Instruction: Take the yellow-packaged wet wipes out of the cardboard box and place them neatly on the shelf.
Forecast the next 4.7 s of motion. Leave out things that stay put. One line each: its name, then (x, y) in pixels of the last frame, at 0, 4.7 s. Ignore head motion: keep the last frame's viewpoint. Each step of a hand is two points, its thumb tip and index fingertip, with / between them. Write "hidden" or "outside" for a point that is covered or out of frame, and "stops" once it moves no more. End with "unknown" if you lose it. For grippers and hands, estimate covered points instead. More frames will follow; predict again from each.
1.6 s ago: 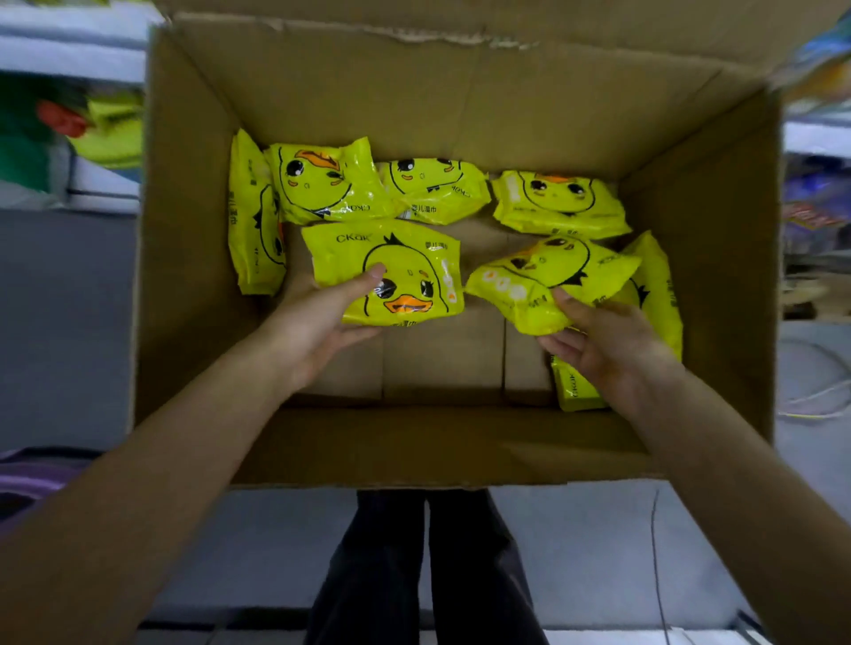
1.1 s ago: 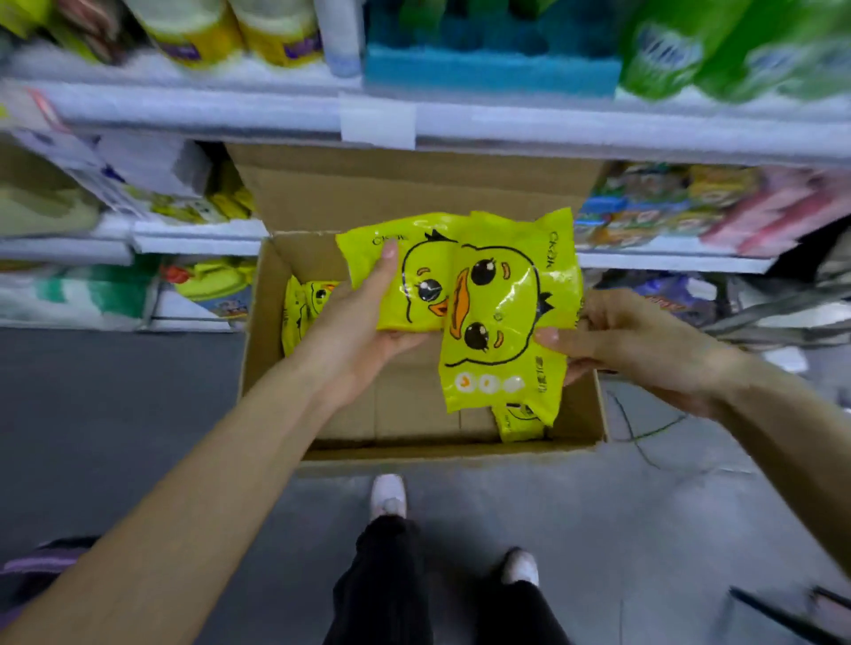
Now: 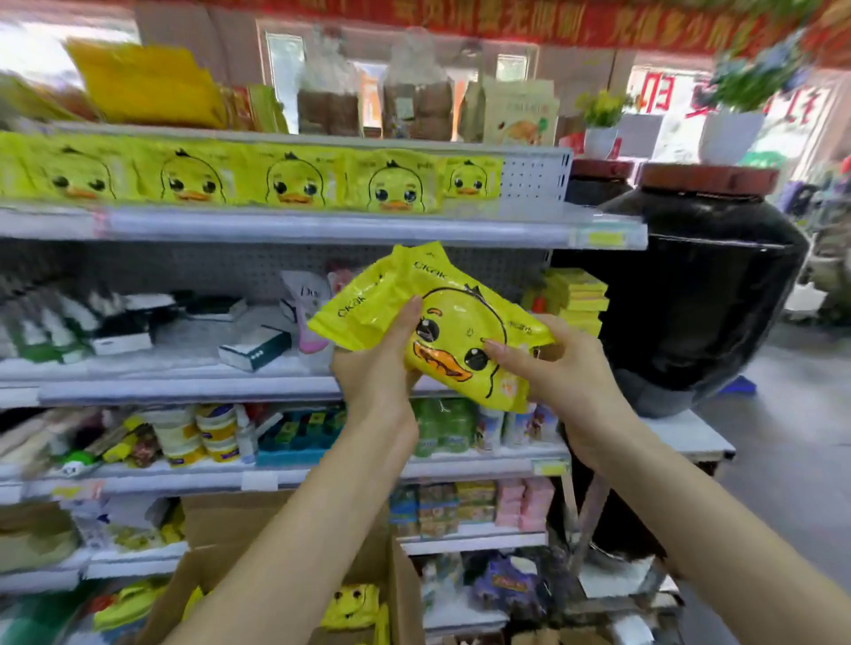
yellow duck wet wipes pack: (366, 309) (384, 160)
left hand: (420, 304)/(397, 305) (378, 124)/(366, 110)
right hand: (485, 346)/(496, 336) (371, 173)/(381, 125)

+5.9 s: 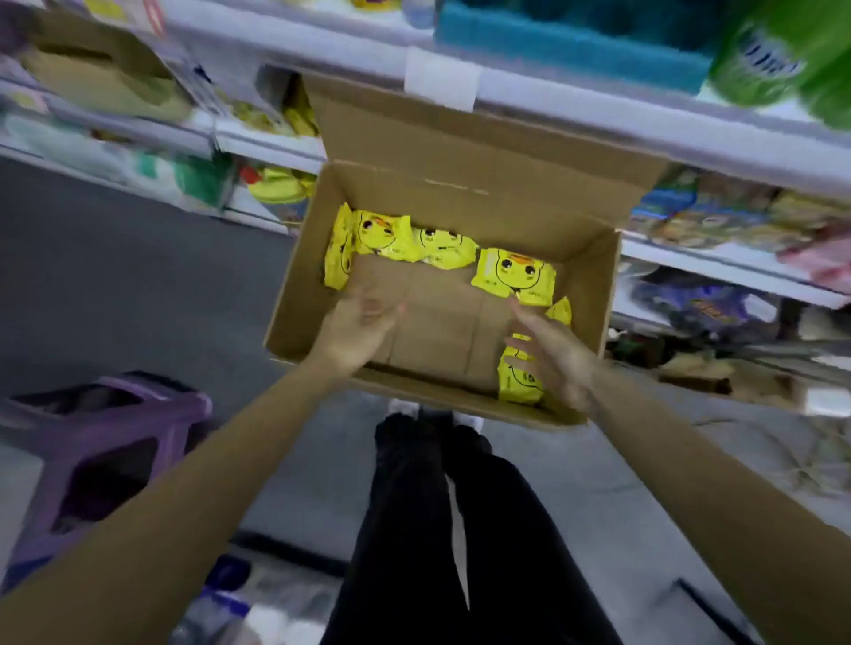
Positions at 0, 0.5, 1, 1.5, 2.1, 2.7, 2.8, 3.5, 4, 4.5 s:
yellow duck wet wipes pack: hidden hidden (480, 306) (480, 306) (371, 317) hidden hidden hidden hidden hidden
yellow duck wet wipes pack: (443, 247) (443, 247) (443, 247) (443, 247) (444, 253) (463, 297) (459, 290) outside hidden hidden
yellow duck wet wipes pack: (515, 275) (515, 275) (504, 285) (417, 302) (370, 308) (401, 297) (414, 280) (689, 326) hidden hidden
left hand: (402, 306)/(381, 285) (420, 287)/(419, 295) (422, 276)/(427, 285) (416, 287)/(419, 287) (358, 288)/(366, 289) (400, 273)/(409, 274) (423, 262)/(435, 258) outside/(801, 340) unknown
right hand: (502, 301)/(503, 312) (498, 288)/(491, 310) (496, 279)/(503, 287) (458, 288)/(446, 296) (441, 243)/(449, 253) (467, 301)/(484, 292) (470, 297)/(478, 275) outside unknown

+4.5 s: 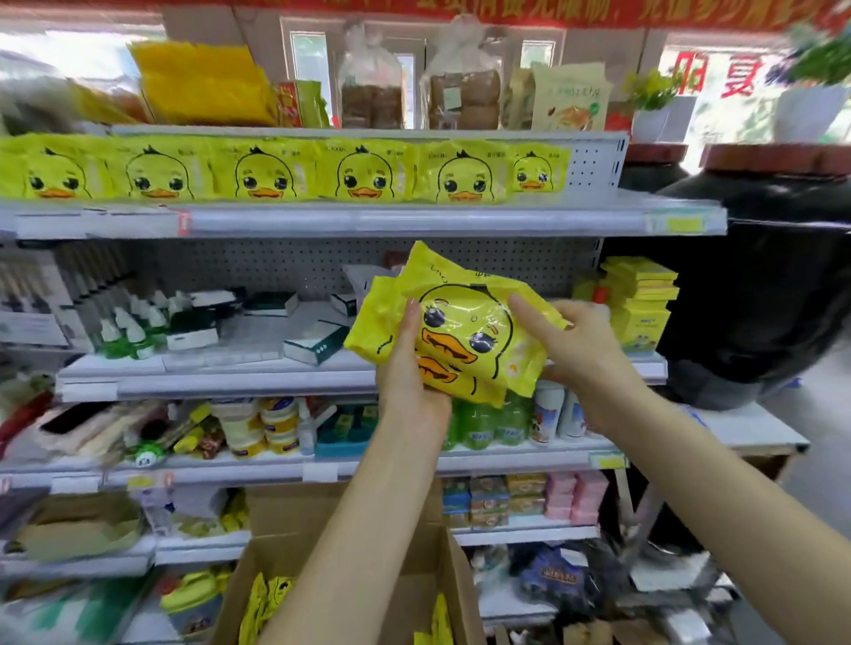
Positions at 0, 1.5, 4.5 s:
yellow duck wet wipes pack: (472, 323) (578, 162) hidden
yellow duck wet wipes pack: (386, 332) (457, 84) (552, 135)
left hand: (424, 298)/(437, 299) (455, 66)/(450, 79) (525, 124)/(526, 67)
right hand: (506, 298)/(512, 320) (590, 169)/(605, 162) (532, 156)/(558, 100)

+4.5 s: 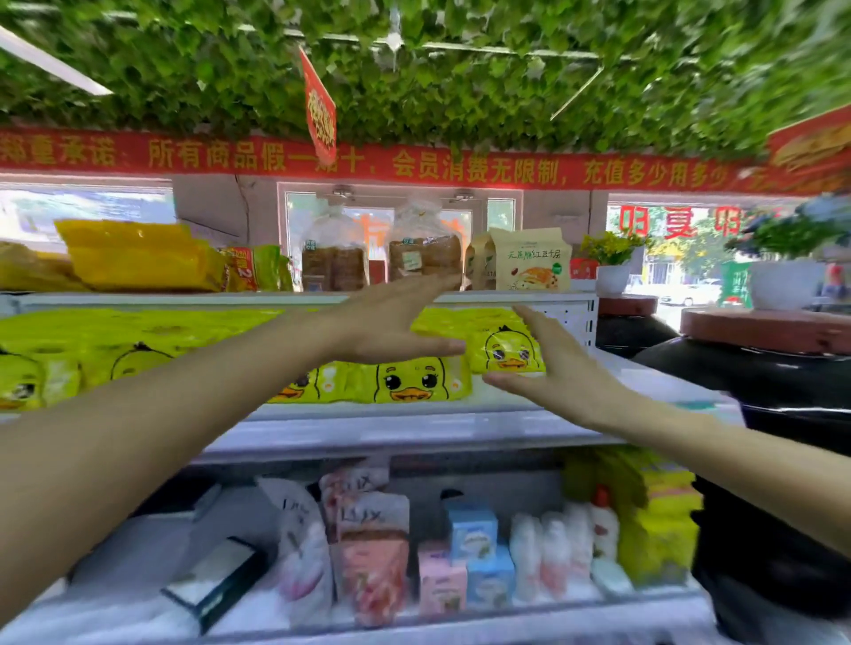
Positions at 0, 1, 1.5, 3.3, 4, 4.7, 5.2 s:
left hand: (467, 343)/(465, 270) outside outside outside outside outside outside
right hand: (482, 376)/(509, 301) outside outside outside outside outside outside

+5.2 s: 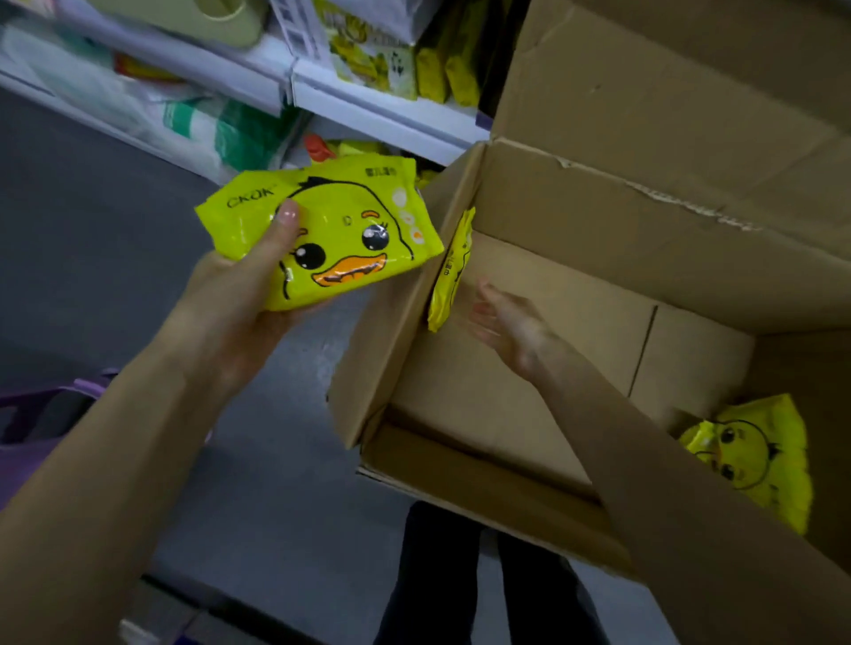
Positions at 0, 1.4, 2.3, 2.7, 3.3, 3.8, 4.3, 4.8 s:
left hand: (301, 207)/(321, 201) (314, 232)/(321, 223) unknown
right hand: (475, 281)/(471, 294) (447, 271)/(439, 274) unknown

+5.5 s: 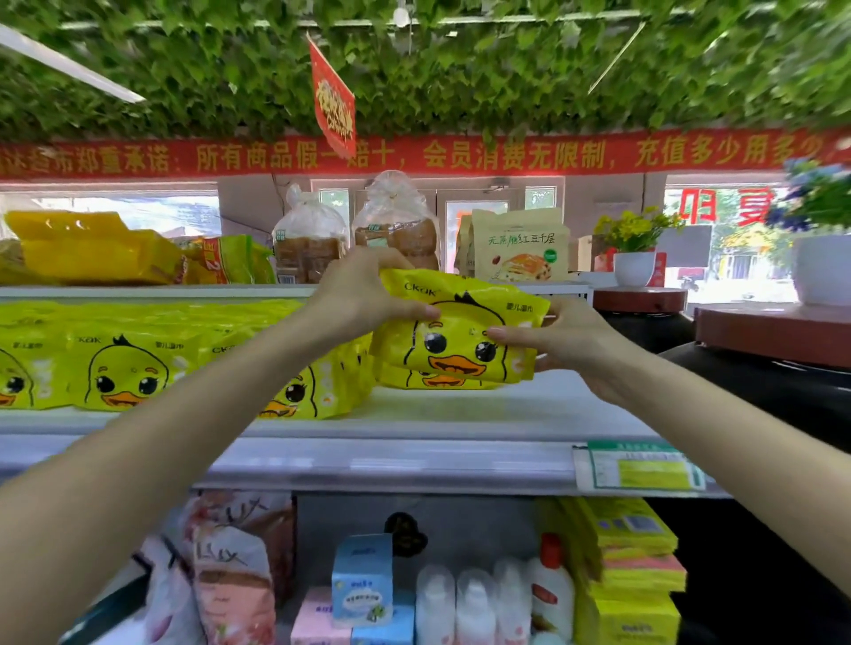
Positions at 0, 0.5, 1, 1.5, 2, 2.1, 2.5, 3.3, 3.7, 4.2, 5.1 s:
yellow duck wet wipes pack: (459, 330) (446, 360) (439, 357) (428, 360) (428, 360) (428, 360) hidden hidden hidden hidden hidden
left hand: (443, 311)/(420, 282) (425, 356)/(403, 330) (420, 344)/(398, 315) (358, 333)/(369, 260) outside/(42, 496) outside outside outside outside outside outside
right hand: (487, 332)/(498, 323) (469, 361)/(497, 321) (468, 360)/(505, 347) (384, 349)/(434, 293) outside/(105, 514) outside/(59, 617) outside outside outside outside outside

